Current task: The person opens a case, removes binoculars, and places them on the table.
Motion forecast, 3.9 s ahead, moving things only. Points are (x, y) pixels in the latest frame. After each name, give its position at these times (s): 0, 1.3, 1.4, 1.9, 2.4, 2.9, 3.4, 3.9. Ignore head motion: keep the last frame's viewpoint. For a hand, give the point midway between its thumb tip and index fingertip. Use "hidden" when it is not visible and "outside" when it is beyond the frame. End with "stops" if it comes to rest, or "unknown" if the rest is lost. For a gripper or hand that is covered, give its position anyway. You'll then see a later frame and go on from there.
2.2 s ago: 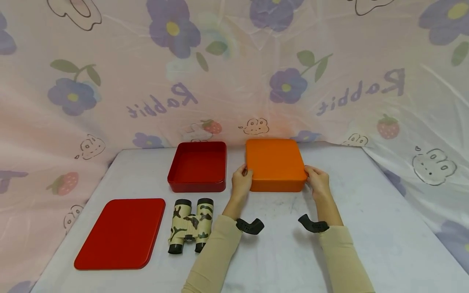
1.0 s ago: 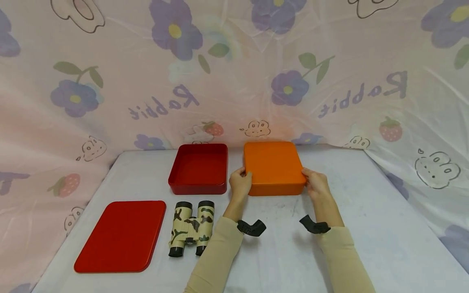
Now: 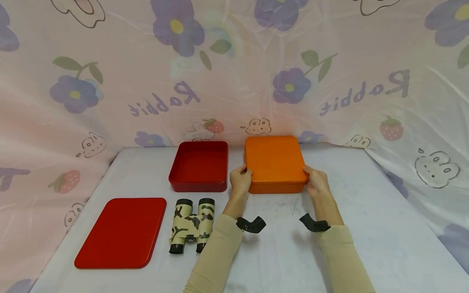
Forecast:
orange square lid: (276, 159) (281, 156) (281, 156) (285, 158) (288, 161) (291, 163) (294, 166) (300, 171)
left hand: (251, 167) (257, 162) (257, 161) (258, 161) (262, 166) (263, 167) (266, 169) (271, 177)
right hand: (307, 166) (314, 160) (314, 159) (316, 161) (322, 164) (320, 165) (328, 168) (332, 170)

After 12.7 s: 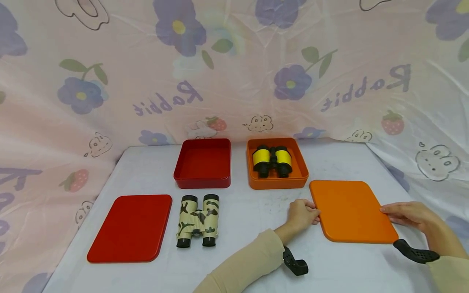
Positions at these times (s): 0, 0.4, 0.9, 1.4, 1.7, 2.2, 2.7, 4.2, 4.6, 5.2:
left hand: (323, 212) (320, 208) (319, 197) (314, 186) (308, 180) (297, 173) (289, 167) (267, 156) (266, 155) (263, 155)

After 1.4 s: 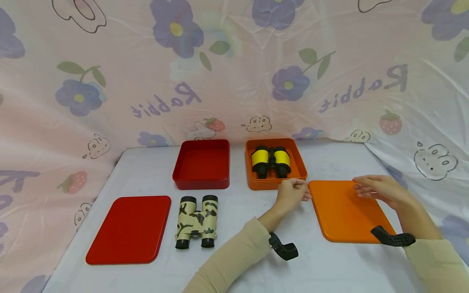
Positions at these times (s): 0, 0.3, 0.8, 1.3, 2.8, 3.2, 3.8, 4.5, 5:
left hand: (312, 186) (306, 181) (295, 173) (287, 167) (265, 157) stops
right hand: (358, 182) (346, 177) (332, 172) (316, 165) (295, 159) (292, 158) (289, 159) stops

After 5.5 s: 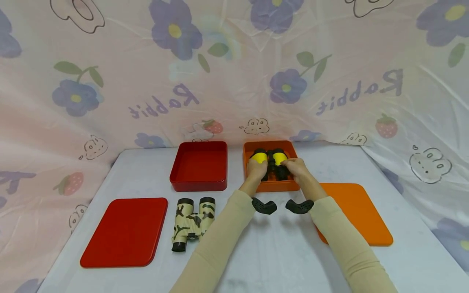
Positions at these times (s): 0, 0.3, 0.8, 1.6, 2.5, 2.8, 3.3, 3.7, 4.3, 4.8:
yellow and black binoculars: (270, 162) (270, 161) (271, 157) (274, 155) (275, 155) (275, 158) (276, 162) (277, 165) (279, 172) (280, 179)
left hand: (263, 160) (263, 159) (261, 155) (262, 153) (260, 153) (259, 155) (261, 160) (260, 162) (261, 170) (262, 178)
right hand: (286, 162) (288, 159) (290, 155) (293, 151) (296, 152) (298, 154) (298, 159) (299, 160) (301, 167) (303, 173)

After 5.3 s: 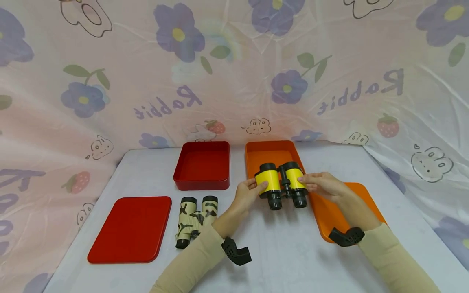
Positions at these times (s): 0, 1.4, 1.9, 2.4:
yellow and black binoculars: (282, 183) (282, 203) (281, 208) hidden
left hand: (264, 182) (266, 202) (265, 206) unknown
right hand: (303, 179) (303, 198) (301, 204) unknown

